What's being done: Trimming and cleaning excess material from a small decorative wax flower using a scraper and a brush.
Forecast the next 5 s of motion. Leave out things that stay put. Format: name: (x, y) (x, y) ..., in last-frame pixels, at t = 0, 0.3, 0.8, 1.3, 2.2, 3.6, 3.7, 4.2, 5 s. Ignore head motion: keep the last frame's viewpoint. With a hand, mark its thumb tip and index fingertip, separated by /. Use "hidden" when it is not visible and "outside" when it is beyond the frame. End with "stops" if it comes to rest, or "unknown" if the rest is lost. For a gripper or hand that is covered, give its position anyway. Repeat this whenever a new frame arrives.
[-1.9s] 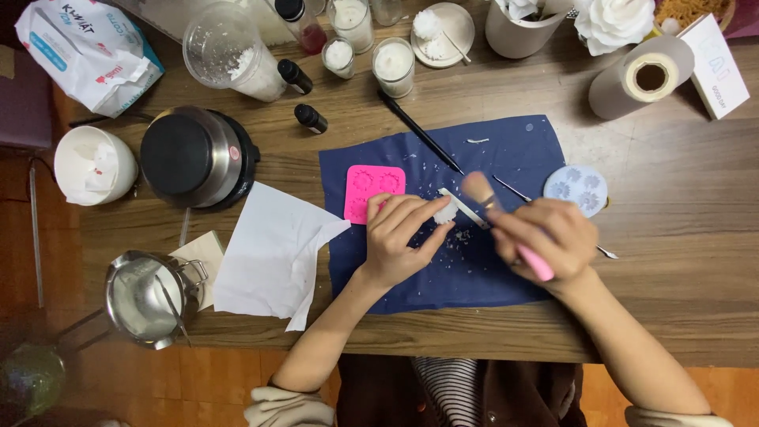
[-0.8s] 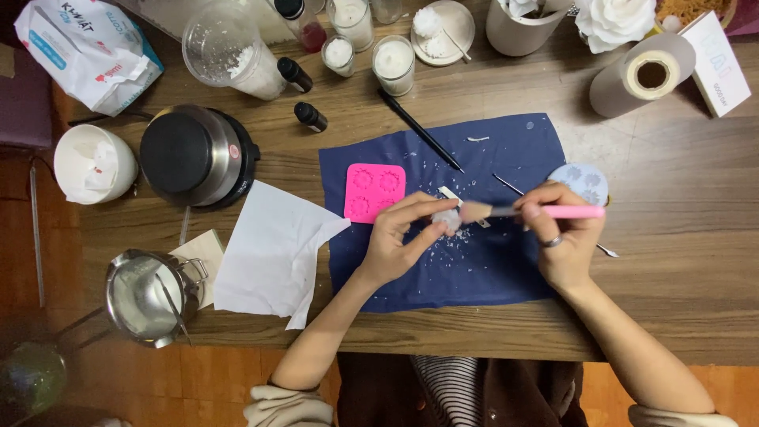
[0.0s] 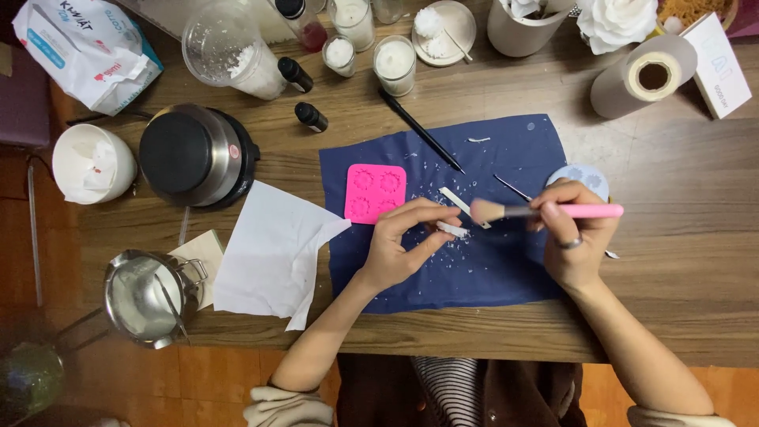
pink-handled brush: (546, 211) (545, 203) (521, 209) (537, 212) (528, 203) (499, 236) (502, 226) (502, 230) (500, 239)
small white wax flower: (452, 229) (455, 232) (455, 236) (449, 228) (432, 213) (420, 197) (425, 196) (434, 201) (436, 206)
left hand: (453, 233)/(460, 212) (451, 237)/(455, 206) (454, 240)/(452, 206) (447, 234)/(448, 214) (430, 216)/(432, 197) (422, 203)/(422, 180) (429, 208)/(426, 176) (436, 213)/(430, 183) (437, 212)/(440, 192)
right hand: (548, 204)/(537, 204) (550, 196)/(538, 197) (512, 207)/(508, 207) (538, 208)/(528, 202) (530, 200)/(518, 192) (490, 236)/(484, 234) (497, 226)/(491, 222) (494, 235)/(489, 230) (491, 244)/(486, 238)

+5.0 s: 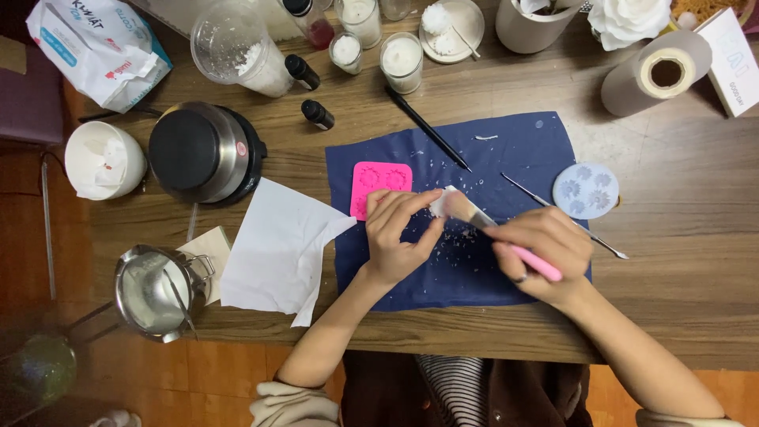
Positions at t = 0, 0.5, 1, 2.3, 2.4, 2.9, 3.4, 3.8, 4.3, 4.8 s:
pink-handled brush: (503, 238) (485, 252) (510, 252) (501, 256) (500, 252) (509, 263) (494, 271) (490, 271) (505, 254) (509, 258)
right hand: (495, 244)/(489, 237) (479, 255)/(472, 251) (500, 254)/(491, 248) (477, 251)/(469, 237) (486, 262)/(469, 231) (481, 247)/(470, 238) (486, 279)/(464, 251) (465, 257)/(457, 249) (486, 253)/(479, 235) (515, 264)/(490, 236)

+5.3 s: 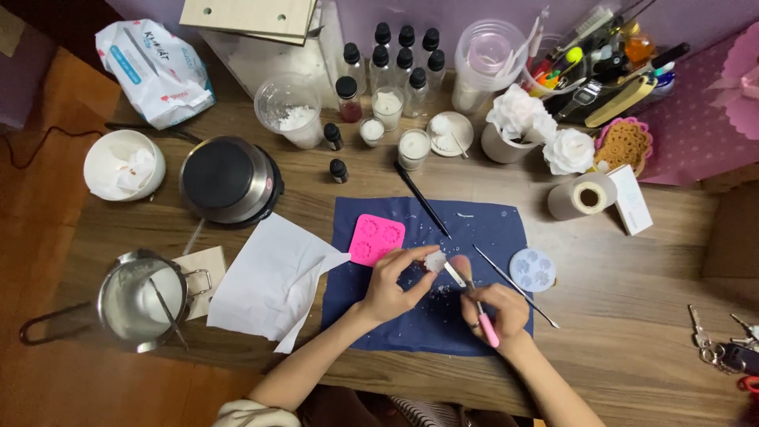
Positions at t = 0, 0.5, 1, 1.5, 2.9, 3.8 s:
pink-handled brush: (477, 304) (483, 299) (478, 302) (481, 305) (485, 310) (492, 300)
left hand: (432, 272)/(440, 247) (436, 276)/(445, 253) (444, 280)/(455, 263) (432, 266)/(431, 251) (437, 276)/(433, 262) (428, 263)/(432, 258)

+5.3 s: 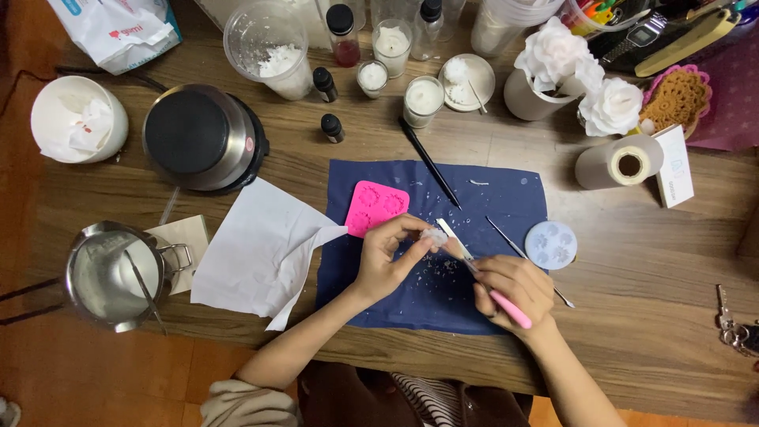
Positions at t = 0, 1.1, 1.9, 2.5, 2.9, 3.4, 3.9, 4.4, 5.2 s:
pink-handled brush: (487, 287) (487, 290) (504, 284) (477, 293) (482, 278) (499, 283) (478, 281) (469, 294) (466, 289)
left hand: (429, 239)/(434, 230) (437, 243)/(443, 229) (440, 245)/(442, 228) (432, 233)/(435, 213) (435, 236)/(439, 214) (434, 239)/(427, 226) (436, 238)/(437, 221) (430, 238)/(423, 224) (437, 240)/(437, 213)
right hand: (471, 287)/(472, 276) (471, 290)/(471, 283) (491, 286)/(495, 274) (465, 295)/(462, 287) (470, 280)/(469, 267) (485, 284)/(481, 271) (468, 287)/(466, 272) (458, 295)/(452, 285) (456, 292)/(449, 280)

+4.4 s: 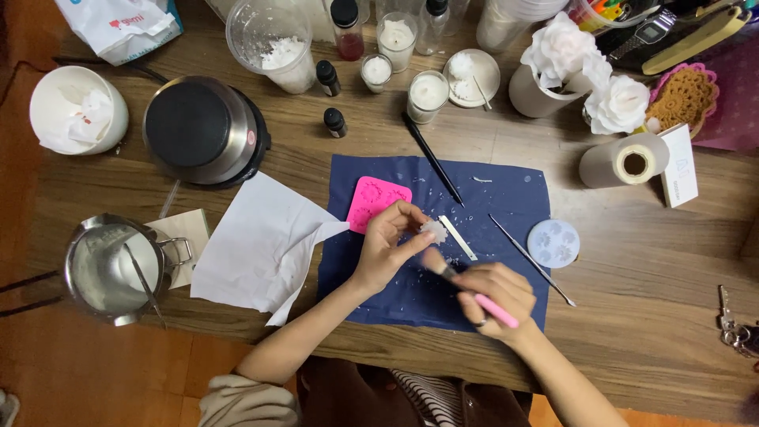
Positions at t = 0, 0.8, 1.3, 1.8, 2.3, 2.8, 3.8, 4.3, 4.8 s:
pink-handled brush: (471, 292) (468, 287) (483, 281) (493, 272) (485, 312) (472, 342) (463, 334) stops
small white wax flower: (433, 231) (436, 228) (442, 234) (440, 239) (442, 204) (520, 149) (527, 155) stops
left hand: (432, 235)/(425, 221) (439, 237)/(440, 210) (441, 244)/(449, 221) (441, 243)/(452, 227) (452, 215)/(451, 201) (532, 163)/(534, 144) (546, 278)/(599, 234) (566, 277)/(585, 235) (558, 220)/(564, 209)
right hand: (460, 293)/(454, 283) (458, 289)/(450, 277) (472, 287)/(469, 272) (484, 272)/(479, 261) (475, 308)/(464, 306) (466, 342)/(459, 331) (453, 337)/(460, 328) stops

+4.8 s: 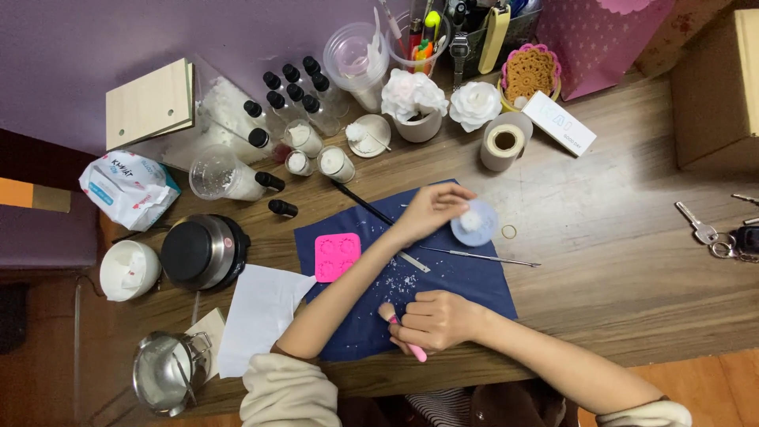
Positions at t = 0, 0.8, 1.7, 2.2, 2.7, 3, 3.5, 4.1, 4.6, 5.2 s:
pink-handled brush: (402, 332) (403, 333) (405, 330) (405, 322) (428, 262) (407, 293) (411, 284) (423, 266) (414, 276) (420, 272)
round pale blue silicone mold: (474, 222) (437, 171) stops
white wax flower: hidden hidden hidden (377, 248) (367, 253) (360, 245) stops
left hand: (468, 209)/(474, 198) (373, 144)/(368, 134) (379, 149)/(379, 128) (378, 255)/(381, 225) (377, 259)/(370, 235) (387, 271)/(380, 247) stops
right hand: (390, 335)/(399, 328) (393, 335)/(400, 327) (395, 333)/(400, 325) (398, 326)/(397, 319) (421, 265)/(419, 258) (399, 295)/(396, 291) (409, 306)/(404, 281) (412, 265)/(413, 265) (404, 279)/(402, 270) (411, 276)/(412, 268)

